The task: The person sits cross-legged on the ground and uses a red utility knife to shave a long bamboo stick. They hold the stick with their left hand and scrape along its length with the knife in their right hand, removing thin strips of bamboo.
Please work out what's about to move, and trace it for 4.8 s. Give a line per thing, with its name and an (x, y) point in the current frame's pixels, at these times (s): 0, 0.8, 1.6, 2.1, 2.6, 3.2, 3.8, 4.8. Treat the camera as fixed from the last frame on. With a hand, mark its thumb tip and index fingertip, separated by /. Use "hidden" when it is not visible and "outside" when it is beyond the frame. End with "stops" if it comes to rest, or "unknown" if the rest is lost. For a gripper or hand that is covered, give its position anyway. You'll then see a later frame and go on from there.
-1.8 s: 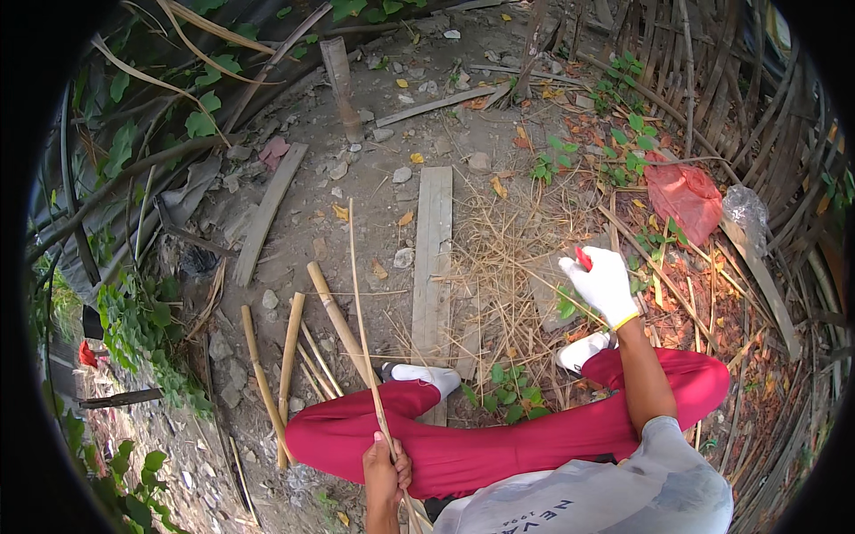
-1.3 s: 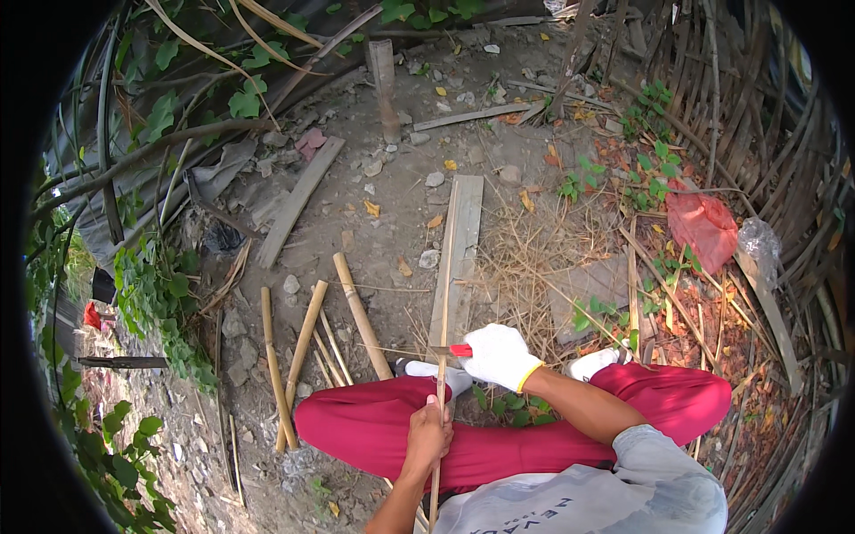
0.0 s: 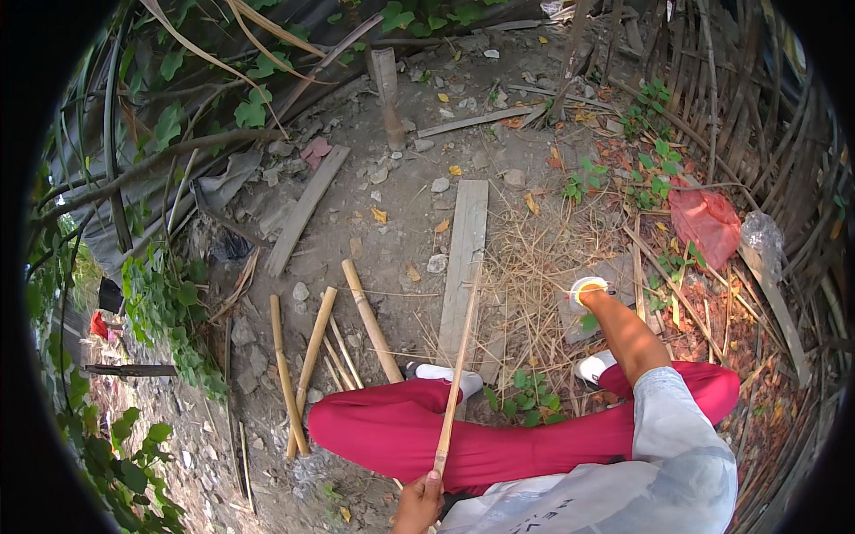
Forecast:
long split bamboo strip: (453, 396) (445, 359) (457, 354) (485, 411) (444, 401) (472, 376) (472, 385) (462, 363)
red utility knife: (532, 283) (504, 322) (472, 359) (517, 303) (537, 296) (486, 357) (493, 317) (482, 350)
left hand: (433, 476)/(438, 486) (444, 436)/(450, 446) (439, 416)/(456, 441) (468, 454)/(472, 484) (432, 462)/(444, 489) (461, 410)/(470, 443) (463, 425)/(471, 455) (451, 400)/(463, 427)
right hand: (563, 303)/(569, 299) (496, 324)/(511, 323) (474, 364)/(486, 359) (528, 299)/(532, 299) (530, 309)/(545, 309) (497, 360)/(507, 358) (506, 321)/(512, 319) (488, 356)/(498, 353)

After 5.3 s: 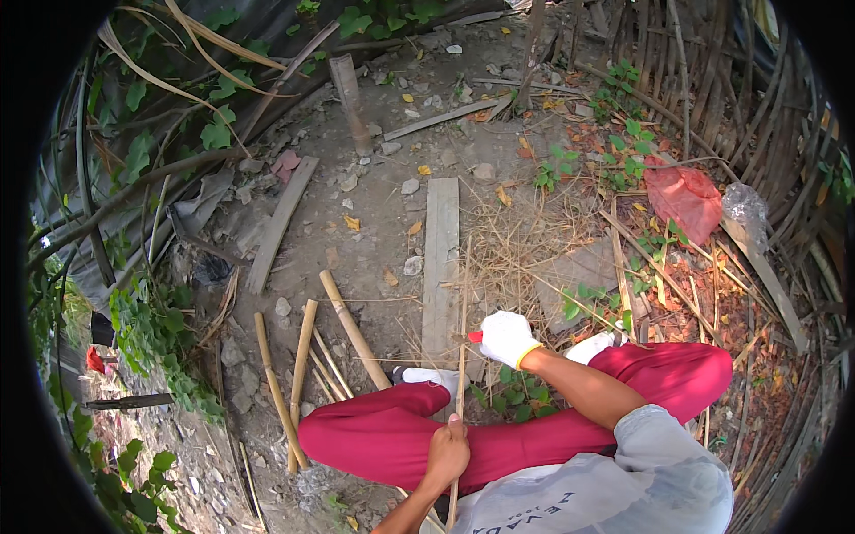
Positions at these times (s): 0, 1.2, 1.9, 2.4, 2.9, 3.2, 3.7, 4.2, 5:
long split bamboo strip: (461, 380) (454, 363) (472, 395) (437, 367) (458, 363) (459, 360) (457, 372) (444, 379) (480, 394)
red utility knife: (477, 336) (470, 350) (561, 272) (469, 352) (478, 347) (476, 349) (472, 357) (456, 353) (515, 268)
left hand: (454, 417)/(464, 447) (444, 400)/(457, 428) (435, 474)/(437, 473) (436, 421)/(448, 429) (456, 407)/(455, 396) (458, 409)/(455, 396) (458, 422)/(463, 413) (446, 423)/(457, 419) (458, 488)/(462, 483)
right hand: (488, 334)/(495, 332) (479, 354)/(486, 352) (562, 283)/(569, 282) (469, 358)/(481, 356) (479, 351)/(488, 349) (479, 355)/(489, 351) (479, 359)/(486, 354) (466, 353)/(472, 350) (525, 275)/(531, 275)

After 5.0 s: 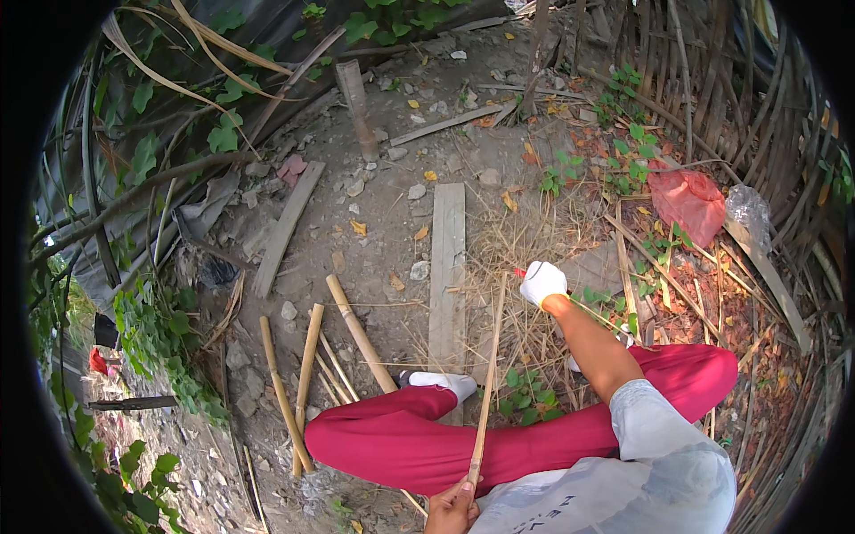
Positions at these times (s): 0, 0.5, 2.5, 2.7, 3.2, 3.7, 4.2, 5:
long split bamboo strip: (486, 398) (452, 382) (447, 400) (445, 385) (453, 360) (464, 357) (457, 381) (449, 371)
red utility knife: (520, 272) (515, 303) (547, 274) (522, 295) (492, 340) (483, 356) (475, 342) (491, 328)
left hand: (464, 491)/(469, 486) (452, 461)/(459, 452) (443, 508)/(450, 504) (443, 465)/(450, 473) (447, 420)/(469, 432) (456, 397)/(468, 423) (452, 419)/(462, 450) (443, 419)/(457, 437)
right hand: (529, 279)/(536, 279) (512, 316)/(529, 310) (551, 286)/(558, 284) (513, 308)/(529, 310) (485, 348)/(499, 347) (492, 361)/(500, 357) (491, 341)/(498, 341) (490, 336)/(500, 334)

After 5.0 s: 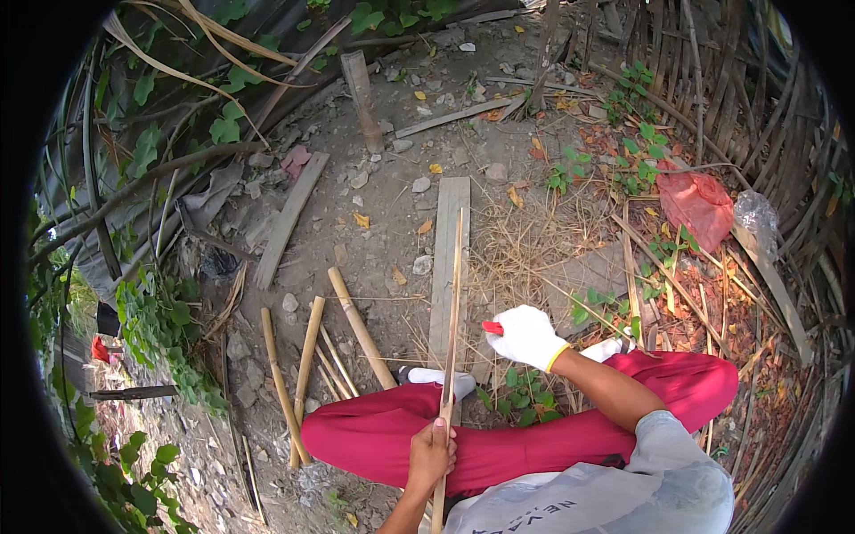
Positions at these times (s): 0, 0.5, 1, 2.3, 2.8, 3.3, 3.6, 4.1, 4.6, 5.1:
long split bamboo strip: (449, 370) (464, 367) (478, 395) (456, 365) (448, 377) (453, 379) (462, 387) (427, 410) (450, 369) (452, 361)
red utility knife: (493, 327) (478, 354) (505, 304) (470, 354) (461, 336) (466, 319) (481, 293) (571, 252) (555, 288) (548, 288)
left hand: (440, 418)/(454, 437) (459, 415)/(470, 431) (466, 448)/(471, 462) (454, 403)/(459, 403) (447, 412)/(452, 411) (451, 416)/(457, 414) (457, 436)/(464, 440) (419, 495)/(430, 495) (430, 450)/(443, 457) (433, 452)/(448, 462)
right hand: (492, 335)/(502, 333) (491, 356)/(497, 355) (517, 305)/(521, 304) (483, 355)/(492, 352) (473, 336)/(479, 335) (478, 318)/(483, 318) (496, 289)/(502, 289) (579, 258)/(584, 258) (541, 301)/(561, 306) (527, 297)/(548, 304)

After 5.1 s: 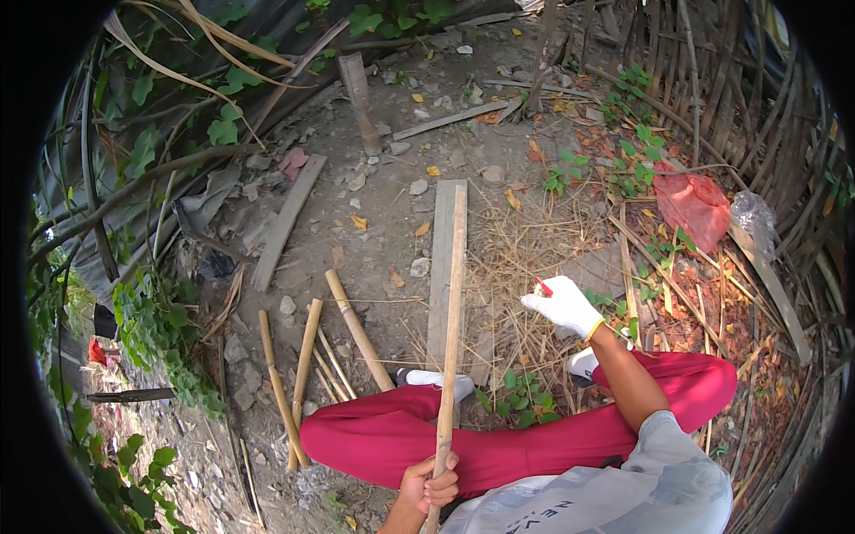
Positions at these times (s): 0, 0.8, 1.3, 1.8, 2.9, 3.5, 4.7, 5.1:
long split bamboo strip: (450, 363) (479, 365) (451, 357) (502, 265) (330, 36) (230, 32) (296, 55) (333, 30)
red utility knife: (545, 290) (522, 303) (541, 294) (620, 245) (426, 71) (374, 79) (381, 63) (411, 31)
left hand: (432, 454)/(447, 465) (453, 440)/(468, 450) (391, 411)/(390, 401) (412, 308)/(407, 298) unknown
right hand: (525, 299)/(545, 306) (495, 309)/(504, 330) (500, 302)/(493, 308) (579, 222)/(563, 220) (296, 64)/(325, 60) (241, 106)/(283, 83) (258, 94)/(295, 78) (297, 48)/(326, 49)

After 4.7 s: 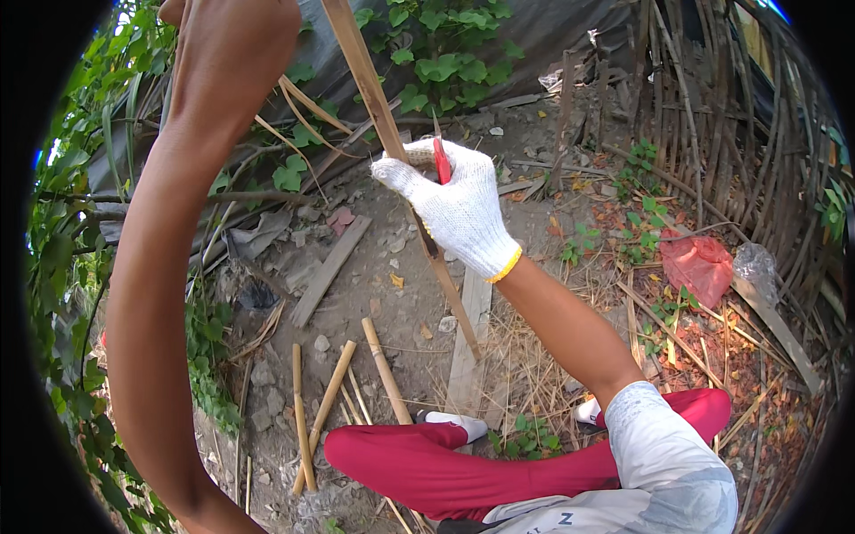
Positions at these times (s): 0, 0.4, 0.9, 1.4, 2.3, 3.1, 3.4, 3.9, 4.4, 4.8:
long split bamboo strip: (395, 150) (415, 137) (369, 163) (307, 314) (446, 325) (458, 313) (463, 339) (473, 307) (483, 347) (483, 350)
red utility knife: (442, 163) (457, 143) (423, 160) (535, 295) (479, 335) (494, 326) (486, 358) (488, 354) (493, 369) (494, 348)
left hand: (288, 5)/outside (148, 87)/(138, 67) (326, 142)/(349, 96) (151, 378)/(123, 378) (444, 450)/(444, 447) (466, 408)/(464, 427) (486, 405)/(477, 419) (470, 403)/(484, 412) (479, 410)/(490, 423) (481, 412)/(492, 425)
right hand: (378, 168)/(390, 161) (398, 146)/(407, 145) (364, 191)/(374, 179) (503, 296)/(501, 302) (453, 339)/(452, 339) (471, 351)/(479, 336) (487, 362)/(498, 362) (485, 358)/(497, 360) (501, 371)/(506, 370) (501, 346)/(504, 346)

